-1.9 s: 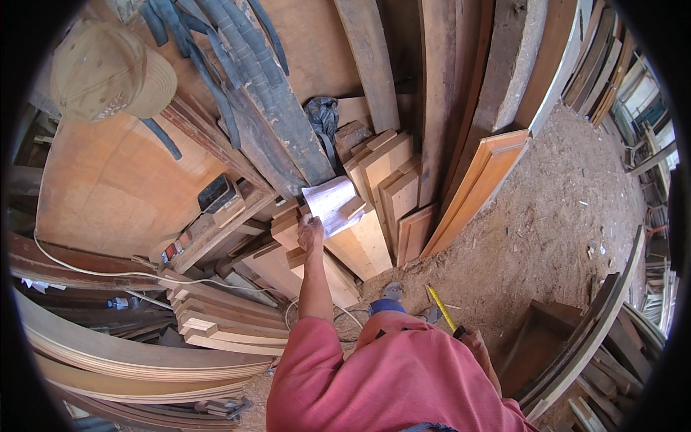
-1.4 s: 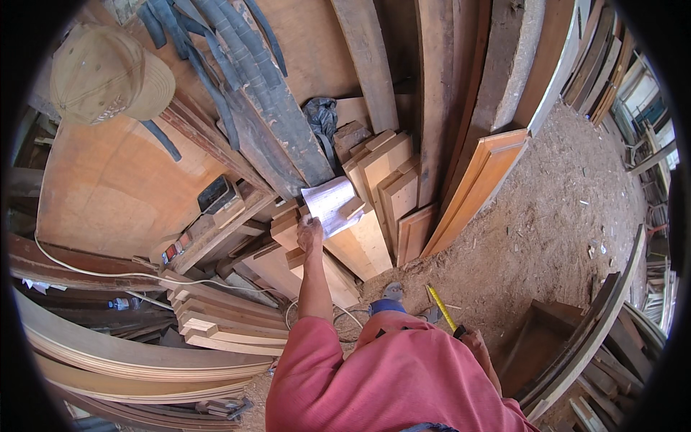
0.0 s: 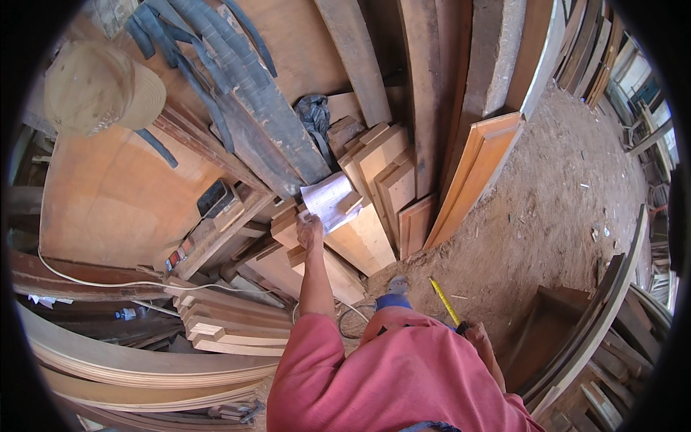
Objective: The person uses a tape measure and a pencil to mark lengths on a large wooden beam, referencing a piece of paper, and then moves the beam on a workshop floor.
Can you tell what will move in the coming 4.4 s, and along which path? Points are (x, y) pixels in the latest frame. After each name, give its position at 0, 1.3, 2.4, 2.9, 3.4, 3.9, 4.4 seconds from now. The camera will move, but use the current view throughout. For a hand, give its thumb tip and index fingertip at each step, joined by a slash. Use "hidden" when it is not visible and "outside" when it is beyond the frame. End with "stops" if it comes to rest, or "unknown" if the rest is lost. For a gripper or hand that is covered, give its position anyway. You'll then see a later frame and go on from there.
yellow and black tape measure: (462, 327) (450, 379) (462, 335) (440, 315) (448, 326) (444, 328) (443, 342)
left hand: (313, 215)/(307, 212) (327, 235)/(315, 225) (317, 218)/(315, 219) (317, 217)/(314, 215) (317, 216)/(312, 215) (316, 216)/(312, 215) (317, 215)/(305, 213)
right hand: (463, 327)/(461, 326) (446, 386)/(445, 385) (457, 334)/(456, 334) (456, 340)/(455, 340) (453, 340)/(452, 339) (450, 342)/(449, 340) (443, 347)/(442, 344)

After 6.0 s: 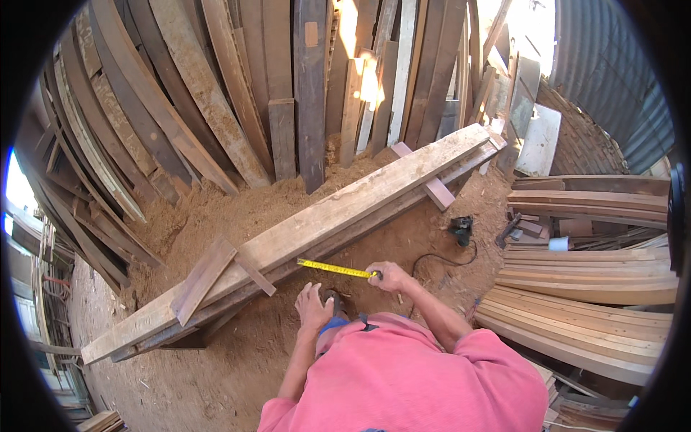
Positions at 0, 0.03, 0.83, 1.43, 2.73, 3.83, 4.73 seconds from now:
yellow and black tape measure: (376, 275) (375, 271) (356, 200) (395, 180) (473, 141) (460, 191) (459, 195)
long pale wooden beam: (302, 230) (302, 230) (302, 230) (302, 230) (302, 230) (385, 196) (334, 227)
left hand: (331, 300)/(317, 284) (331, 297)/(319, 280) (339, 228)/(321, 214) (323, 234)/(309, 227) (315, 233)/(300, 230) (368, 223)/(357, 188) (265, 274)/(238, 289)
right hand: (371, 279)/(369, 273) (371, 273)/(369, 266) (357, 206)/(347, 201) (398, 187)/(390, 181) (475, 144)/(470, 139) (461, 183)/(460, 184) (457, 175)/(457, 187)

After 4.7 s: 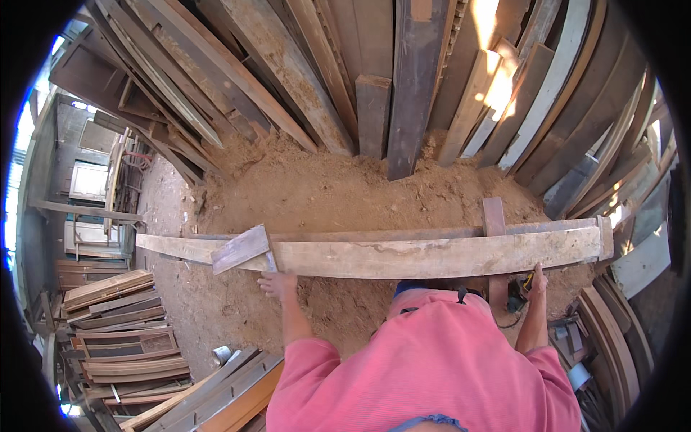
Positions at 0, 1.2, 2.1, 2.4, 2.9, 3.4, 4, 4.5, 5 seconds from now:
yellow and black tape measure: (527, 283) (552, 294) (561, 330) (563, 327) (583, 311) (592, 307) (601, 296) (605, 288) (595, 288)
long pale wooden beam: (373, 259) (401, 244) (401, 225) (401, 227) (397, 229) (389, 236) (391, 244) stops
wooden T-shaped square jig: (245, 249) (595, 242) (595, 317) (598, 312) (615, 290) (622, 279) (628, 264) (632, 250) (626, 239)
dark pencil: hidden (558, 288) (569, 326) (572, 322) (592, 304) (601, 298) (610, 286) (613, 278) (599, 279)
left hand: (292, 269)/(264, 272) (474, 283)/(478, 237) (437, 251)/(459, 217) (436, 250)/(460, 217) (436, 251)/(458, 218) (435, 256)/(457, 221) (437, 262)/(459, 224) (443, 276)/(466, 237) (446, 279)/(465, 237)
right hand: (539, 261)/(532, 270) (550, 277)/(550, 272) (572, 311)/(567, 314) (573, 308)/(569, 312) (593, 290)/(588, 294) (600, 284)/(597, 288) (609, 275)/(606, 279) (610, 266)/(609, 268) (594, 271)/(598, 270)

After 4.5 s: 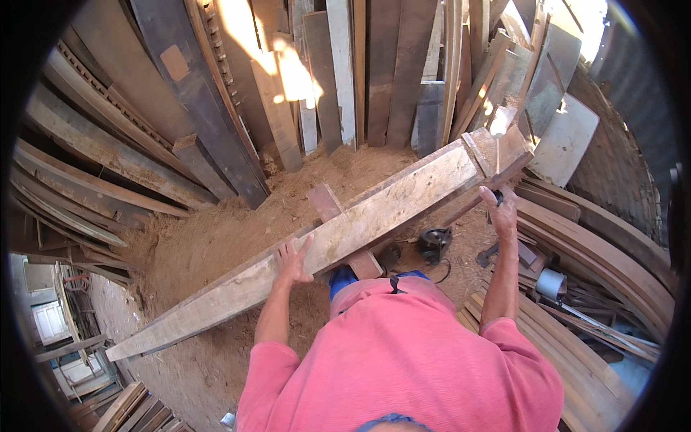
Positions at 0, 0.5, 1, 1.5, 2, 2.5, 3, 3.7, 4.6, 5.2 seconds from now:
yellow and black tape measure: (491, 214) (484, 217) (449, 219) (449, 214) (394, 250) (333, 279) (305, 277) (316, 233) (311, 243) (388, 194)
long pale wooden beam: (292, 262) (289, 262) (275, 275) (280, 273) (274, 272) stops
wooden T-shaped square jig: (506, 157) (498, 148) (450, 164) (454, 163) stops
dark pencil: (498, 198) (484, 205) hidden hidden hidden hidden (295, 270) hidden hidden (385, 196)
left hand: (309, 279)/(310, 235) (313, 280)/(309, 236) (317, 277)/(311, 231) (319, 275)/(312, 231) (324, 283)/(322, 255) (316, 284)/(321, 287) (251, 304)/(254, 302) (270, 318)/(255, 316) (272, 283)/(253, 274) (258, 283)/(247, 277)
right hand: (483, 189)/(488, 190) (471, 201)/(479, 197) (436, 213)/(444, 202) (435, 207)/(445, 196) (389, 231)/(382, 236) (320, 290)/(321, 266) (301, 291)/(293, 280) (310, 241)/(305, 237) (305, 255)/(299, 243) (391, 205)/(378, 194)

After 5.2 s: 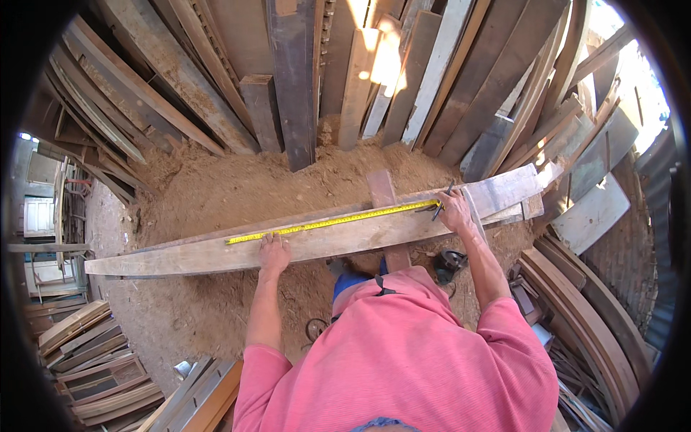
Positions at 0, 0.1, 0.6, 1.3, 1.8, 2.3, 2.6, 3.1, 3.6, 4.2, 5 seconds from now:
yellow and black tape measure: (444, 201) (447, 200) (462, 196) (463, 197) (469, 196) (469, 196) (469, 196) (469, 196) (462, 198) (452, 208) (445, 217)
dark pencil: (443, 201) (446, 200) (462, 198) (471, 196) (460, 204) (458, 204) (458, 204) (456, 204) (455, 202) (458, 198) (442, 204)
right hand: (445, 211)/(437, 197) (446, 211)/(440, 197) (462, 205)/(458, 192) (464, 188)/(462, 184) (453, 205)/(453, 201) (453, 205)/(452, 202) (453, 205)/(452, 202) (451, 206)/(450, 203) (459, 213)/(460, 188) (452, 216)/(447, 199) (443, 221)/(435, 211)

